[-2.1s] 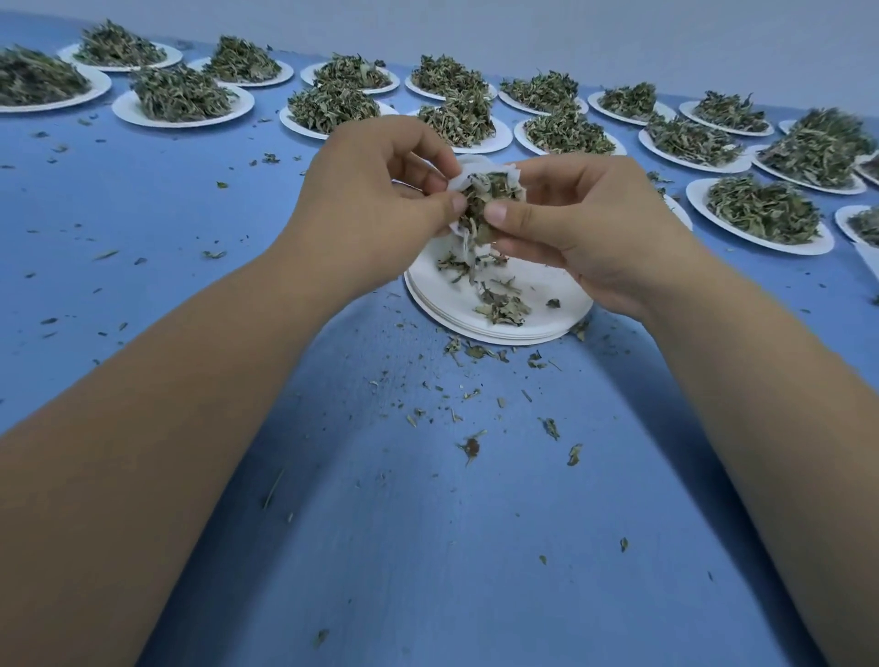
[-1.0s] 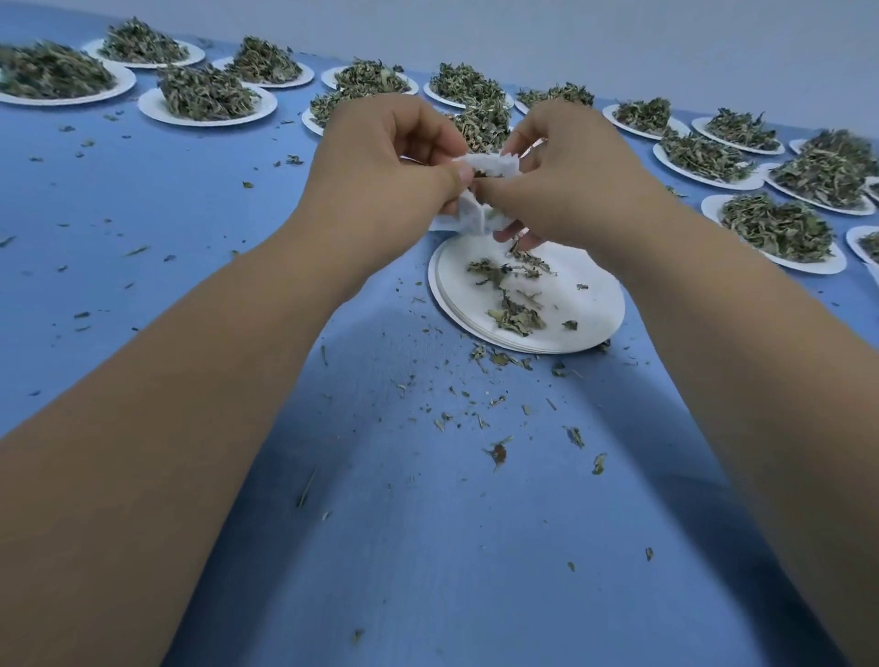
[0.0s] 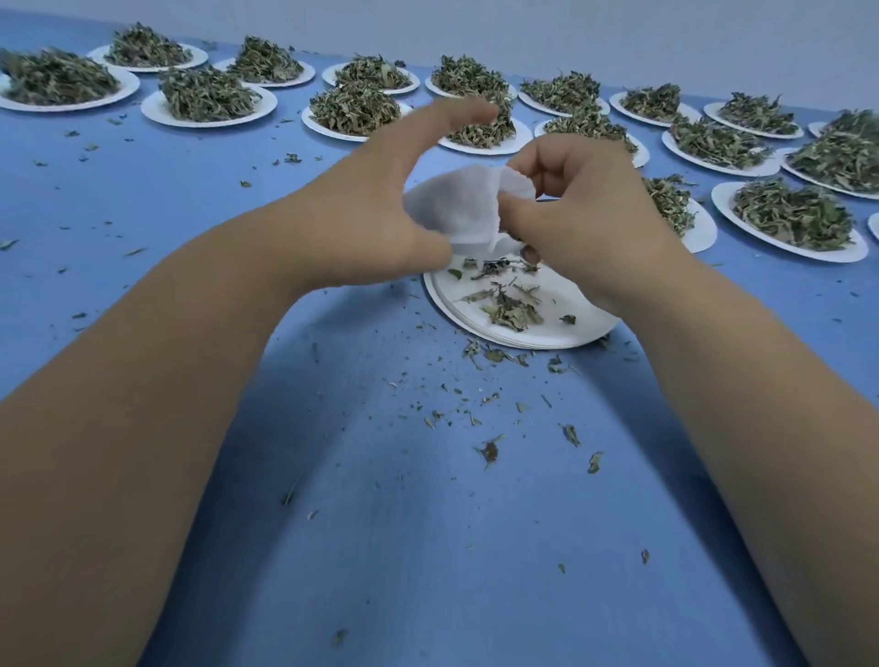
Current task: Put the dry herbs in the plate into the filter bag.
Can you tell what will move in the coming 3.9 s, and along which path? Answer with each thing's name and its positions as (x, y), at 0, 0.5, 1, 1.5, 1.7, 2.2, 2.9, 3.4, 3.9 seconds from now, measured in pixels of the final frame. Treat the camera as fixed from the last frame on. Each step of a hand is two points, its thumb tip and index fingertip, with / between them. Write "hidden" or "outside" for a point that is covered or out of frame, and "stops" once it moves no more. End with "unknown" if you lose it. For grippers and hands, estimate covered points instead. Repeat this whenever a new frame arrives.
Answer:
white drawstring filter bag: (464, 210) (437, 172) (461, 208) (458, 211) (458, 210) (457, 207) (464, 185) (463, 177) (461, 174)
small handful of dry herbs: (507, 298) (507, 298) (508, 281) (512, 308) (516, 315) (562, 272) (518, 136) (508, 150) (503, 144)
left hand: (442, 240)/(499, 123) (423, 204)/(410, 172) (455, 232)/(423, 217) (442, 238)/(414, 221) (443, 236)/(419, 218) (440, 233)/(416, 218) (456, 209)/(431, 186) (465, 202)/(430, 190) (459, 209)/(424, 197)
right hand: (483, 201)/(502, 205) (519, 185)/(523, 179) (475, 294)/(470, 276) (462, 322)/(476, 303) (469, 314)/(465, 292) (493, 254)/(566, 297) (573, 66)/(528, 102) (546, 80)/(507, 141) (504, 147)/(492, 106)

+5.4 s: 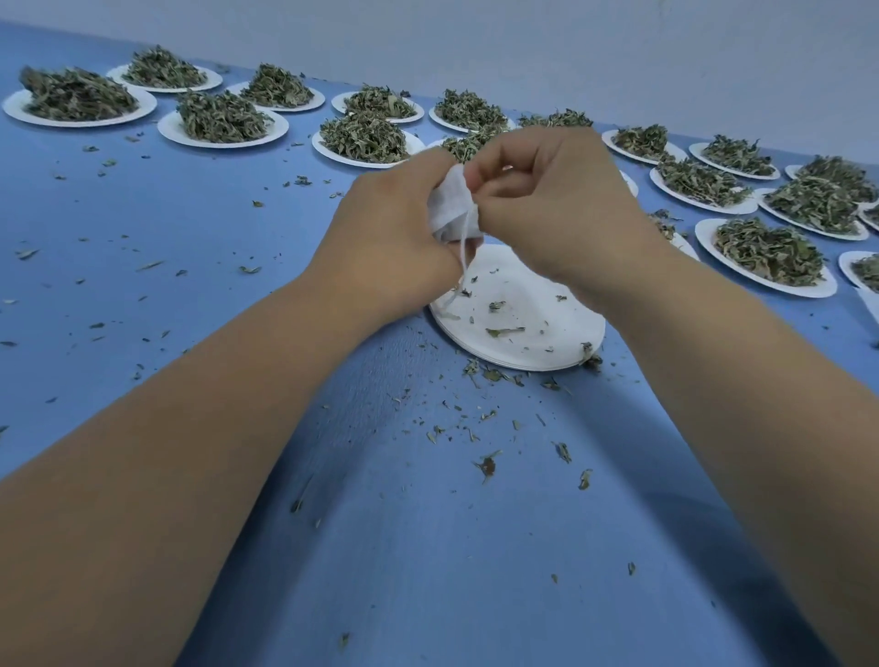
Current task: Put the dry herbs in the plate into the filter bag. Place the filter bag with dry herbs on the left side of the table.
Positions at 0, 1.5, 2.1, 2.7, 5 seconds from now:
white drawstring filter bag: (450, 206) (462, 230) (445, 197) (38, 122) outside
white paper plate: (80, 106) (80, 106) (80, 106) hidden (144, 47)
heap of dry green herbs: (77, 94) (77, 94) (77, 94) hidden (141, 36)
left hand: (463, 233)/(440, 218) (452, 255)/(435, 245) (452, 223)/(440, 218) outside outside
right hand: (478, 215)/(462, 200) (522, 269)/(530, 262) (489, 192)/(458, 141) outside (253, 6)/(247, 27)

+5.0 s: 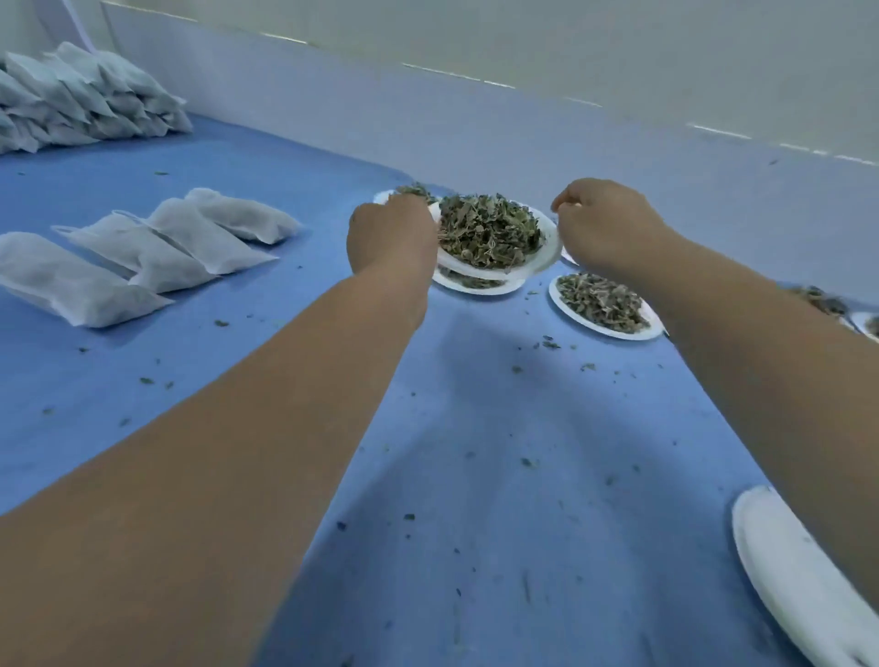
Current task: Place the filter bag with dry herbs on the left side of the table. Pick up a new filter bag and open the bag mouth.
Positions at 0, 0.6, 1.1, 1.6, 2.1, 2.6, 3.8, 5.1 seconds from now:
white paper plate: (492, 243) outside outside stops
heap of dry green herbs: (488, 231) outside outside stops
white drawstring filter bag: outside outside outside outside outside (812, 421) (810, 428) (790, 471)
left hand: (388, 202)/(392, 206) (766, 528)/(812, 568) outside outside outside outside (861, 475)/outside (850, 534)/(873, 488)
right hand: (579, 207)/(555, 214) outside outside outside outside outside outside outside

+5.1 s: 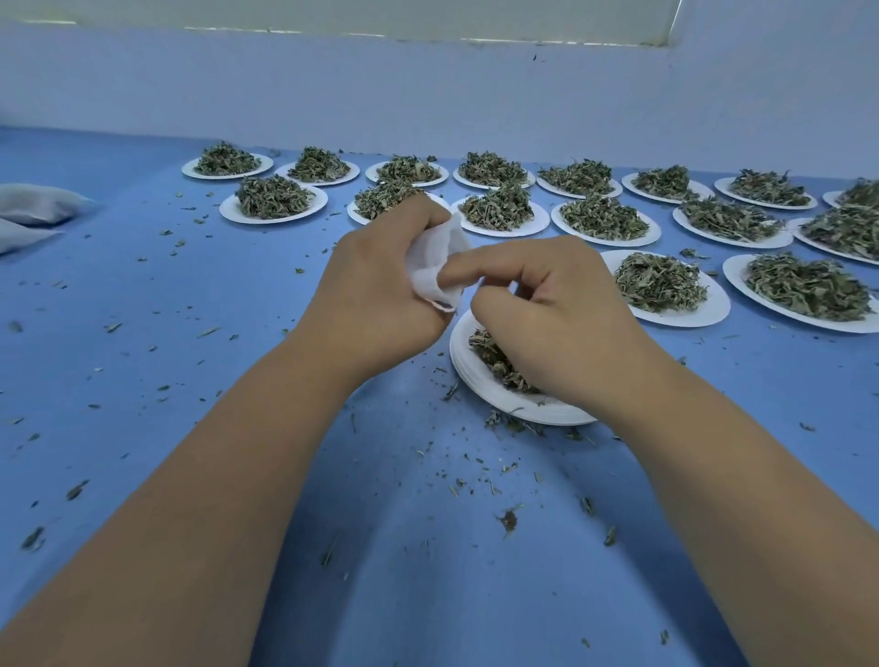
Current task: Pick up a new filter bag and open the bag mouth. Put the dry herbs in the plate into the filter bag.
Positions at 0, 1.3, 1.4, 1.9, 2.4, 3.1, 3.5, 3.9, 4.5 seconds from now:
heap of dry green herbs: (503, 358) (538, 339) (546, 331) (548, 335) (553, 338) (549, 347) (549, 349) (545, 347) (543, 358)
white drawstring filter bag: (437, 261) (467, 309) (477, 299) (505, 318) (505, 313) (513, 324) (510, 317) (503, 314) (513, 330)
left hand: (453, 283)/(451, 244) (430, 325)/(458, 288) (443, 318)/(465, 276) (493, 336)/(479, 322) (513, 343)/(503, 306) (487, 330)/(491, 323) (484, 336)/(486, 314) (494, 321)/(488, 312) (495, 332)/(510, 303)
right hand: (485, 293)/(432, 288) (546, 331)/(535, 305) (553, 314)/(542, 279) (526, 311)/(526, 299) (548, 304)/(535, 287) (525, 324)/(514, 303) (518, 314)/(514, 308) (519, 345)/(503, 301) (529, 320)/(527, 311)

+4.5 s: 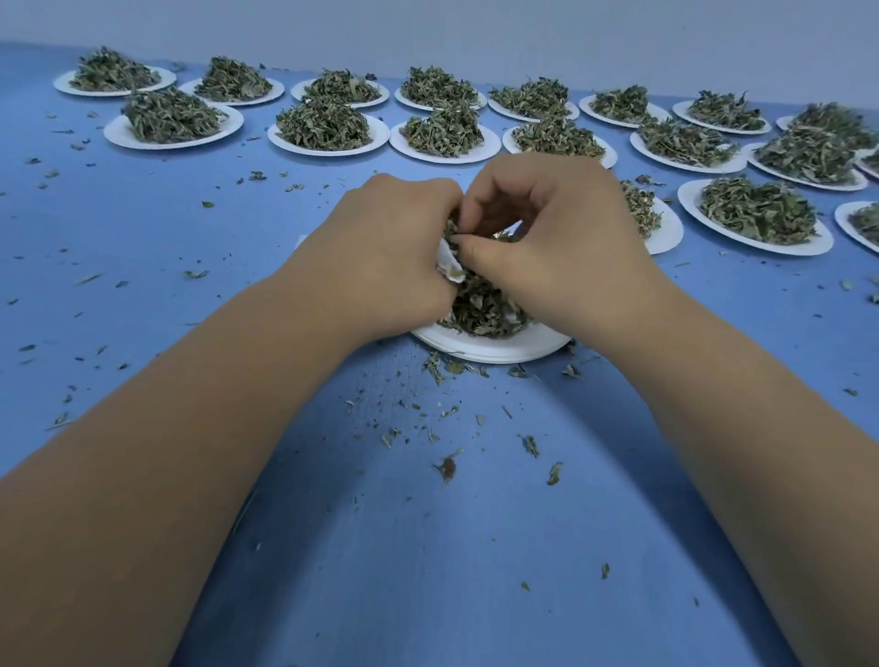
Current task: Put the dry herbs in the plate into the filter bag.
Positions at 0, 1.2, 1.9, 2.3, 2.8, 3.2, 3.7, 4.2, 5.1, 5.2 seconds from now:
heap of dry green herbs: (483, 289) (490, 293) (490, 293) (490, 293) (486, 267) (481, 269) (480, 283) (493, 290) (477, 285) (482, 290)
white drawstring filter bag: (448, 257) (451, 215) (454, 224) (407, 212) (437, 238) (438, 239) (445, 247) (439, 235) (427, 229) (440, 242)
left hand: (434, 265)/(450, 231) (445, 242)/(499, 108) (448, 232)/(467, 218) (404, 241)/(420, 201) (424, 262)/(407, 252) (429, 261)/(412, 249) (431, 264)/(417, 251) (429, 256)/(416, 240) (410, 248)/(415, 243) (424, 261)/(415, 252)
right hand: (469, 248)/(465, 237) (459, 217)/(464, 170) (470, 220)/(471, 192) (484, 299)/(465, 236) (484, 236)/(466, 221) (466, 248)/(470, 236) (461, 251)/(465, 238) (460, 230)/(479, 209) (467, 266)/(468, 228) (461, 263)/(460, 241)

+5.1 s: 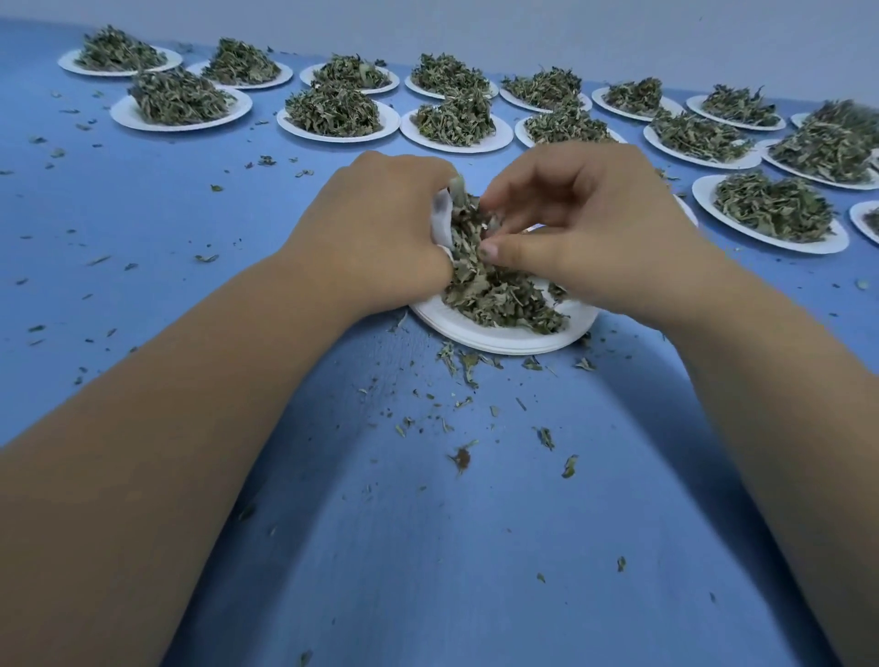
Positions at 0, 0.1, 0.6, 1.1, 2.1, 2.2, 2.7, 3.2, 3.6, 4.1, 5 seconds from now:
heap of dry green herbs: (494, 275) (499, 280) (508, 288) (508, 288) (508, 288) (508, 288) (508, 288) (508, 288) (508, 288) (501, 276) (519, 208)
white drawstring filter bag: (444, 217) (456, 231) (478, 233) (457, 224) (472, 215) (463, 211) (468, 216) (438, 190) (453, 201) (433, 219) (441, 211)
left hand: (425, 237)/(432, 231) (439, 250)/(430, 240) (455, 250)/(463, 236) (445, 231)/(426, 223) (449, 246)/(476, 181) (444, 236)/(467, 182) (434, 240)/(449, 207) (424, 219)/(422, 190) (451, 220)/(450, 194) (449, 245)/(440, 185) (416, 242)/(430, 194)
right hand: (483, 255)/(486, 216) (477, 253)/(477, 230) (492, 229)/(495, 197) (479, 230)/(478, 219) (476, 220)/(488, 194) (476, 210)/(493, 185) (487, 223)/(479, 200) (539, 205)/(497, 175) (509, 250)/(440, 208) (461, 269)/(462, 233) (480, 219)/(496, 198)

